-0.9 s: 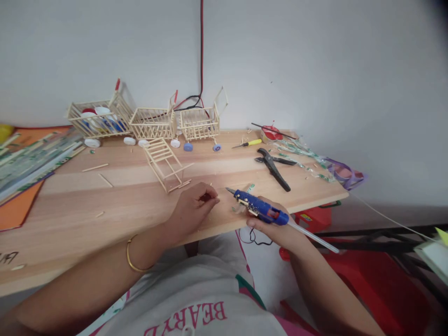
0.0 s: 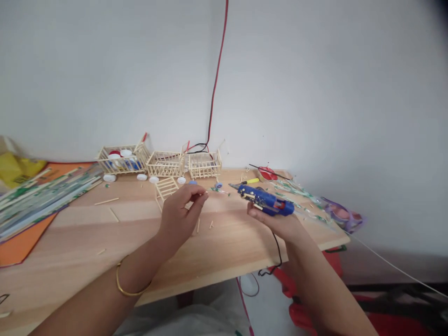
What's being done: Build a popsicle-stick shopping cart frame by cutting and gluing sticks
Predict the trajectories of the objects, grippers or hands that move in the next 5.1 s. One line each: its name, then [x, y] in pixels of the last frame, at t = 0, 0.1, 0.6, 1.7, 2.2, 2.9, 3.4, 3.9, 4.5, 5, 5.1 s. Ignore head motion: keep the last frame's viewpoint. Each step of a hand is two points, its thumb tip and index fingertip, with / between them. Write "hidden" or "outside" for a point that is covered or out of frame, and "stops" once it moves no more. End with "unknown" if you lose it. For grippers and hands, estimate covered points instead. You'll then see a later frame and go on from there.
blue hot glue gun: [265, 200] [258, 207] [254, 215] [250, 216] [252, 219] [244, 225] [242, 223] [244, 202] hidden hidden hidden
short wooden stick: [206, 193] [208, 194] [207, 202] [207, 201] [205, 200] [195, 194] [196, 195] [194, 196] [205, 210] [197, 238] [198, 238]
left hand: [206, 197]/[207, 196] [204, 198]/[207, 197] [204, 205]/[208, 203] [204, 204]/[208, 203] [202, 202]/[205, 203] [196, 194]/[193, 199] [198, 196]/[195, 200] [197, 196]/[193, 199] [213, 220]/[200, 204] [191, 229]/[187, 222] [176, 214]/[174, 223]
right hand: [249, 209]/[252, 207] [244, 219]/[249, 215] [237, 228]/[250, 228] [234, 227]/[249, 228] [235, 230]/[251, 230] [224, 234]/[235, 232] [221, 230]/[236, 231] [241, 213]/[248, 208] [224, 218]/[211, 216] [204, 234]/[200, 236] [203, 235]/[200, 237]

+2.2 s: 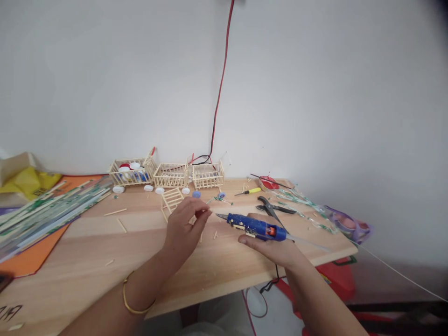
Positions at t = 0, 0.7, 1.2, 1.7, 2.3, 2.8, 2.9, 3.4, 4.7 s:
blue hot glue gun: [255, 227] [247, 233] [245, 232] [246, 211] hidden hidden hidden [249, 214] [249, 214]
unfinished ladder-like stick frame: [173, 202] [173, 202] [173, 202] [173, 202] [173, 202] [173, 202] [173, 202] [173, 202] [174, 211]
short wooden stick: [209, 209] [201, 203] [201, 204] [200, 205] [210, 219] [202, 246] [204, 246] [203, 223] [180, 212]
left hand: [207, 211]/[210, 212] [201, 203]/[199, 208] [203, 205]/[200, 209] [203, 206]/[199, 208] [218, 228]/[205, 213] [197, 237]/[193, 231] [184, 223]/[181, 232] [139, 208]/[146, 208] [175, 217]/[175, 228]
right hand: [238, 238]/[254, 239] [228, 242]/[239, 240] [225, 238]/[239, 239] [244, 222]/[251, 218] [228, 226]/[215, 224] [209, 243]/[206, 245] [208, 243]/[205, 245] [207, 224]/[202, 222] [182, 209]/[183, 213]

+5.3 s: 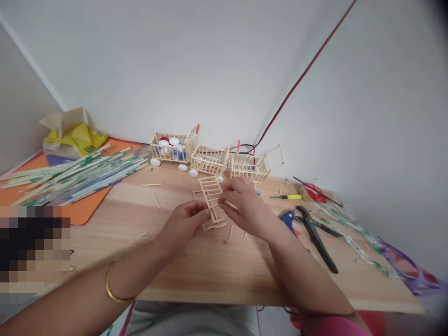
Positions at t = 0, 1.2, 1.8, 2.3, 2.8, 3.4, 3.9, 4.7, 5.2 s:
left hand: [214, 211]/[212, 214] [223, 203]/[212, 212] [223, 205]/[215, 212] [223, 207]/[214, 211] [220, 205]/[214, 209] [222, 206]/[214, 209] [220, 204]/[214, 207] [217, 218]/[209, 221] [219, 218]/[208, 222]
right hand: [223, 203]/[222, 206] [227, 206]/[229, 214] [224, 208]/[225, 215] [223, 208]/[225, 214] [223, 207]/[223, 213] [223, 206]/[227, 212] [224, 203]/[223, 207] [217, 204]/[215, 205] [228, 200]/[226, 201]

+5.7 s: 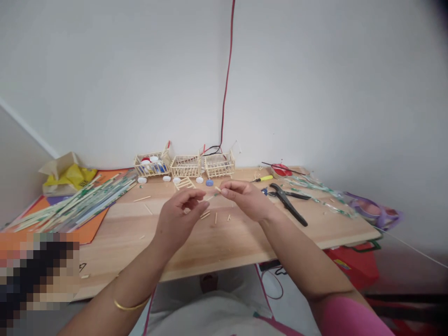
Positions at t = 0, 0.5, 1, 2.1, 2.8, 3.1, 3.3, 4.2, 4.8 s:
black cutting pliers: [288, 201] [288, 201] [286, 196] [260, 232] [257, 234] [255, 234] [255, 234] [252, 231] [283, 203]
short wooden stick: [218, 189] [230, 219] [244, 244] [239, 231] [232, 234] [231, 234] [230, 234] [231, 231] [232, 220]
left hand: [207, 204]/[204, 196] [232, 220]/[231, 219] [248, 248]/[244, 250] [243, 234]/[245, 236] [239, 235]/[240, 236] [237, 234]/[241, 232] [236, 234]/[241, 234] [236, 231]/[238, 232] [233, 224]/[235, 228]
right hand: [221, 192]/[218, 194] [234, 222]/[229, 216] [287, 203]/[291, 193] [271, 254]/[264, 226] [269, 255]/[266, 232] [266, 254]/[265, 235] [265, 254]/[265, 234] [258, 252]/[268, 241] [281, 217]/[286, 212]

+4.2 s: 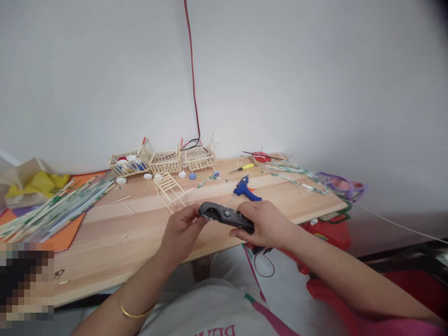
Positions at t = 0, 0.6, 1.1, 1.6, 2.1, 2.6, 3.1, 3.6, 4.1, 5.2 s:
blue hot glue gun: [244, 189] [244, 189] [244, 189] [244, 189] [244, 189] [244, 189] [244, 189] [250, 182] [243, 211] [242, 214]
black cutting pliers: [227, 216] [257, 188] [231, 216] [230, 216] [228, 216] [266, 175] [271, 182] [281, 189] stops
short wooden stick: [205, 217] [206, 208] [205, 216] [204, 217] [203, 217] [207, 210] [211, 207] [206, 208] [207, 205] [205, 204]
left hand: [209, 216]/[212, 218] [206, 210]/[209, 214] [211, 216]/[219, 213] [210, 216]/[218, 212] [209, 215]/[212, 222] [207, 213]/[209, 218] [209, 213]/[208, 212] [205, 211]/[204, 211] [205, 207]/[204, 209] [202, 205]/[202, 208]
right hand: [232, 233]/[243, 223] [255, 201]/[261, 195] [240, 236]/[239, 213] [238, 236]/[242, 217] [235, 230]/[245, 220] [259, 186]/[274, 188] [264, 185]/[268, 178] [248, 192]/[250, 189] [238, 226]/[245, 227] [233, 230]/[246, 227]

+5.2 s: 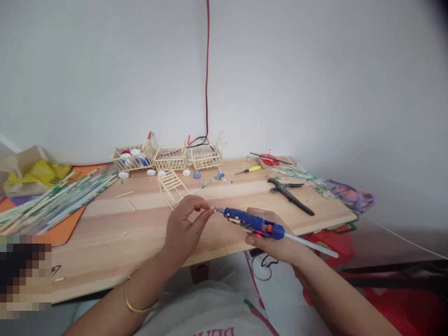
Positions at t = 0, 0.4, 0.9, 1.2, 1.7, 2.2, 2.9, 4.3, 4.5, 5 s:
blue hot glue gun: [252, 222] [255, 191] stops
short wooden stick: [212, 208] [207, 203] [201, 203] [191, 208] [175, 187] [174, 188] [173, 190] [183, 190] stops
left hand: [209, 210]/[209, 212] [208, 208]/[204, 206] [201, 207]/[198, 202] [192, 213]/[189, 209] [163, 195]/[164, 198] [172, 197]/[171, 206] [172, 196]/[170, 205] [181, 189]/[176, 193] [180, 189]/[176, 192] [181, 189]/[182, 190]
right hand: [242, 240]/[256, 236] [253, 201]/[260, 197] [215, 204]/[212, 201] [193, 214]/[195, 214] [176, 186]/[181, 189] [176, 185]/[182, 189] [177, 187]/[177, 188] [183, 189]/[189, 193] [182, 190]/[189, 193] [179, 186]/[180, 191]

